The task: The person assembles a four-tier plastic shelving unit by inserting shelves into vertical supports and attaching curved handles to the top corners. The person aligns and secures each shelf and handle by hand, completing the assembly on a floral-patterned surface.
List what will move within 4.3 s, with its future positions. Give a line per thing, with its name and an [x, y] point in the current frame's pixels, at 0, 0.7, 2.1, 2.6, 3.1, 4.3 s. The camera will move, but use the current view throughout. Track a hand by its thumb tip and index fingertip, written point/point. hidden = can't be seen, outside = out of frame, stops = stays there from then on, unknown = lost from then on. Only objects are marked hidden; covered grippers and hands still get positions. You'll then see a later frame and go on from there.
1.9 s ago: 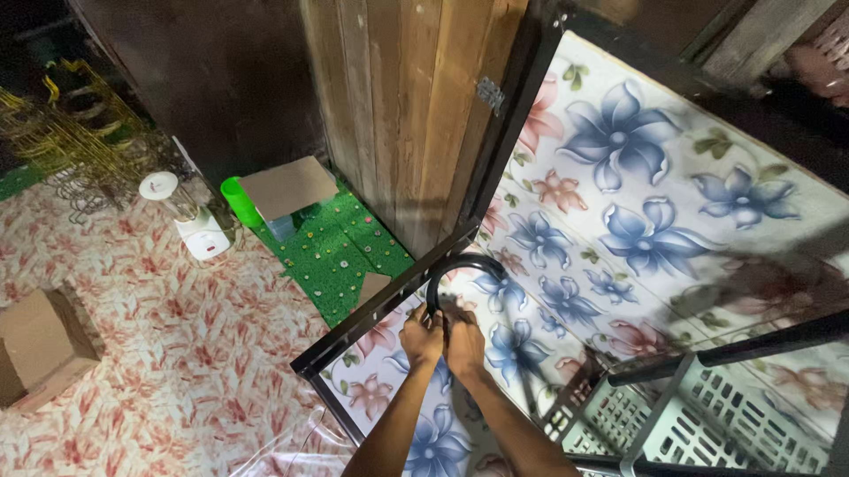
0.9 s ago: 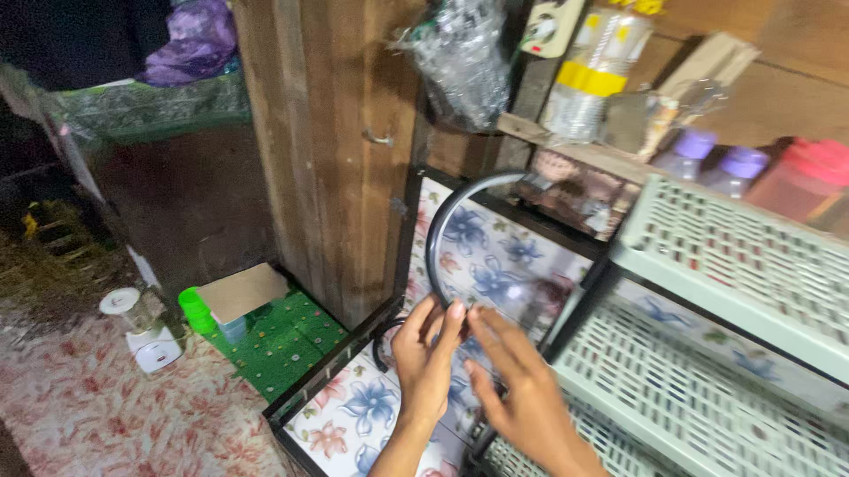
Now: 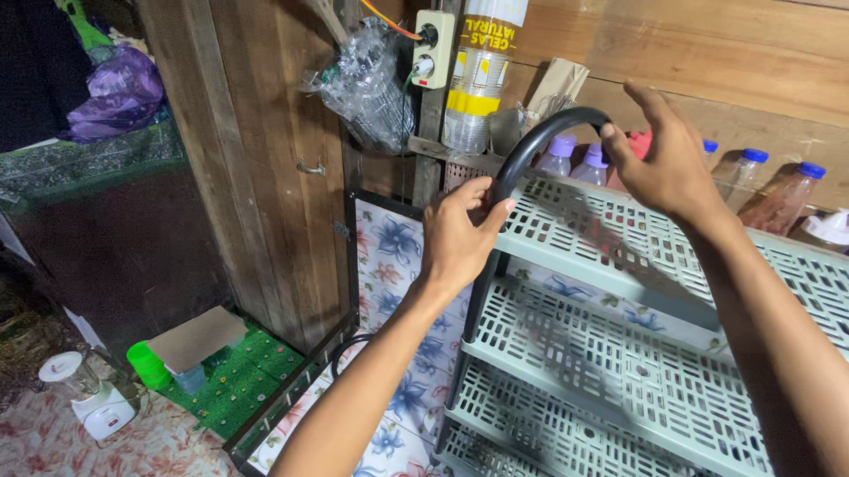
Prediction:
black curved plastic handle: [545, 129] [578, 152] [565, 206] [422, 240] [428, 210] [409, 153]
left hand: [513, 201]/[497, 184] [508, 211]/[504, 189] [523, 206]/[507, 209] [520, 222]/[517, 217] [524, 202]/[514, 205] [522, 202]/[506, 223]
right hand: [605, 127]/[629, 82] [635, 173]/[622, 154] [551, 280]/[576, 226] [408, 218]/[431, 214] [427, 270]/[404, 202] [492, 148]/[409, 154]

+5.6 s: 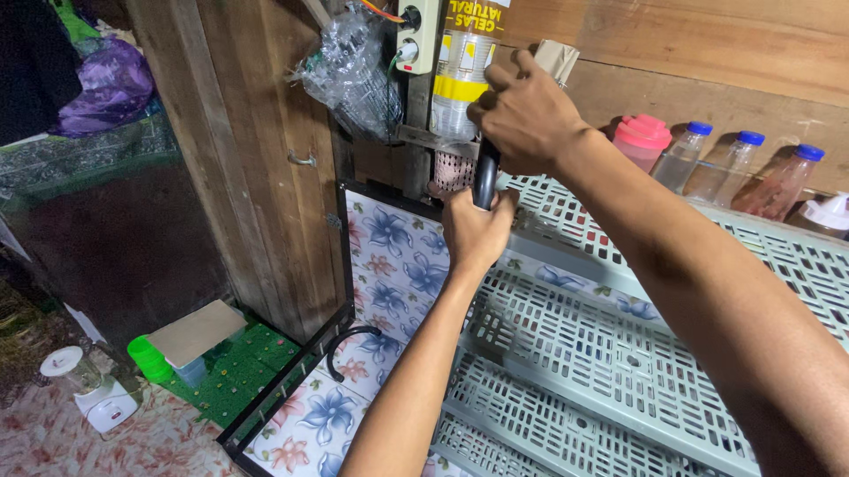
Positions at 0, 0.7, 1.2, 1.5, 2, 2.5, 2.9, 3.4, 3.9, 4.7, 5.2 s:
black curved plastic handle: [492, 126] [520, 132] [559, 144] [559, 166] [587, 185] [566, 204] [445, 218] [428, 197] [397, 180] [480, 131] [512, 131]
left hand: [505, 194]/[496, 215] [510, 193]/[497, 219] [505, 191]/[492, 213] [502, 188]/[492, 196] [506, 191]/[500, 201] [510, 195]/[507, 208] [510, 195]/[500, 205] [518, 192]/[498, 189] [517, 195]/[497, 190] [523, 199]/[502, 227] [519, 191]/[510, 177]
right hand: [504, 146]/[504, 127] [514, 168]/[515, 126] [521, 179]/[543, 139] [516, 185]/[537, 166] [597, 186]/[531, 160] [545, 220]/[512, 172] [476, 204]/[490, 191] [454, 226]/[454, 167] [408, 201]/[456, 162] [464, 118]/[499, 77] [499, 123]/[512, 129]

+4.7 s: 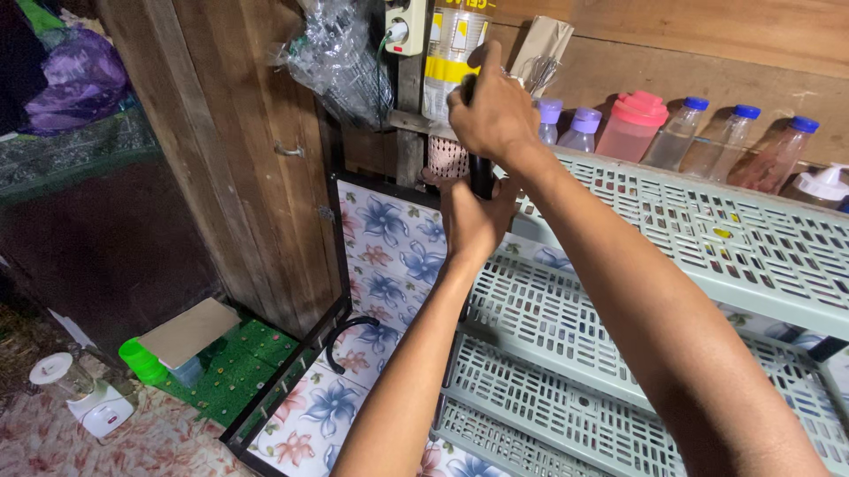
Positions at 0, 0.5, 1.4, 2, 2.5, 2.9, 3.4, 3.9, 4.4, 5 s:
black curved plastic handle: [471, 106] [504, 106] [503, 122] [502, 126] [516, 113] [517, 112] [516, 118] [519, 113] [514, 115] [522, 103]
left hand: [518, 175]/[497, 205] [513, 167]/[503, 153] [513, 141]/[501, 162] [510, 150]/[504, 160] [506, 148]/[499, 171] [496, 147]/[504, 174] [497, 88]/[501, 78] [528, 111]/[520, 94] [523, 110]/[516, 100] [511, 110]/[511, 92]
right hand: [454, 93]/[488, 49] [490, 98]/[503, 104] [504, 84]/[498, 92] [515, 90]/[507, 91] [539, 66]/[521, 109] [524, 38]/[490, 104] [513, 68]/[500, 80] [512, 74]/[497, 89] [506, 82]/[492, 96] [536, 67]/[516, 91]

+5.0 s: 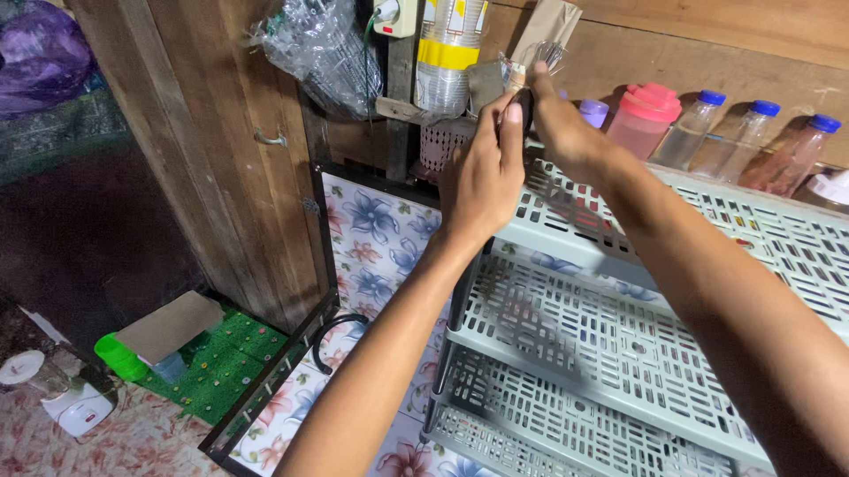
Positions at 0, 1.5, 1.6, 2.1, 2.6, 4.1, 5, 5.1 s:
black curved plastic handle: [326, 325] [326, 325] [317, 326] [321, 329] [317, 350] [579, 267] [708, 240] [726, 237]
left hand: [515, 111]/[513, 91] [300, 398]/[310, 391] [300, 395]/[311, 388] [323, 381]/[334, 379] [327, 406]/[343, 406] [588, 364]/[562, 272] [685, 306]/[761, 252] [690, 304]/[778, 255]
right hand: [538, 64]/[513, 88] [334, 395]/[338, 373] [332, 391]/[336, 365] [332, 385]/[332, 367] [344, 411]/[335, 393] [637, 440]/[649, 397] [771, 308]/[769, 264] [788, 305]/[791, 261]

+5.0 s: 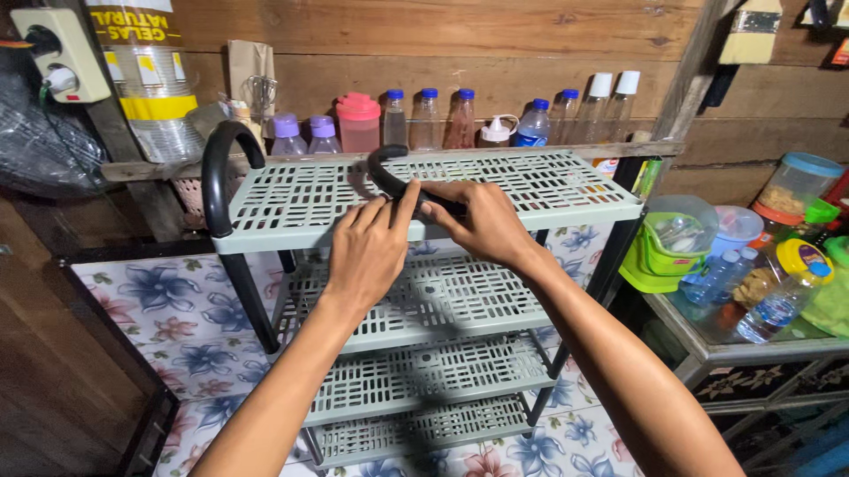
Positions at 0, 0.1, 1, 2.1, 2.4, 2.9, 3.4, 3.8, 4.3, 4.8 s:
black curved plastic handle: [386, 182] [395, 175] [496, 187] [607, 127] [603, 128] [600, 120] [580, 126] [567, 132] [574, 150] [589, 162]
left hand: [398, 232]/[409, 177] [401, 229]/[421, 175] [397, 248]/[428, 213] [571, 180]/[556, 116] [569, 157]/[562, 99] [559, 158]/[584, 108] [545, 141]/[538, 128] [537, 156]/[532, 137] [557, 188]/[558, 156] [575, 239]/[625, 172]
right hand: [427, 210]/[422, 183] [435, 204]/[430, 176] [527, 211]/[527, 193] [644, 160]/[634, 138] [646, 164]/[632, 134] [615, 129]/[609, 150] [603, 149]/[604, 157] [605, 154]/[605, 157] [607, 159]/[605, 161] [612, 163]/[609, 159]

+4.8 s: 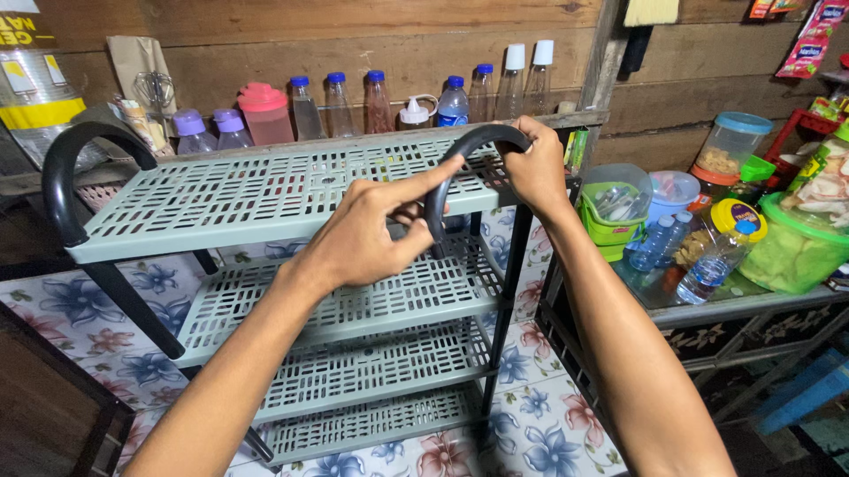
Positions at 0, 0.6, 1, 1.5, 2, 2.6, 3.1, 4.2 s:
black curved plastic handle: [467, 143] [498, 164] [571, 195] [632, 189] [643, 153] [632, 130] [606, 116] [571, 96]
left hand: [423, 226]/[460, 151] [482, 267]/[523, 186] [609, 280]/[628, 174] [694, 259]/[677, 189] [735, 212]/[721, 159] [718, 157]/[693, 149] [651, 121]/[654, 122] [579, 80]/[574, 101]
right hand: [506, 142]/[502, 138] [506, 114]/[515, 151] [512, 128]/[528, 145] [512, 125]/[518, 151] [535, 115]/[524, 143] [546, 114]/[543, 128] [539, 119]/[539, 132] [529, 125]/[518, 139]

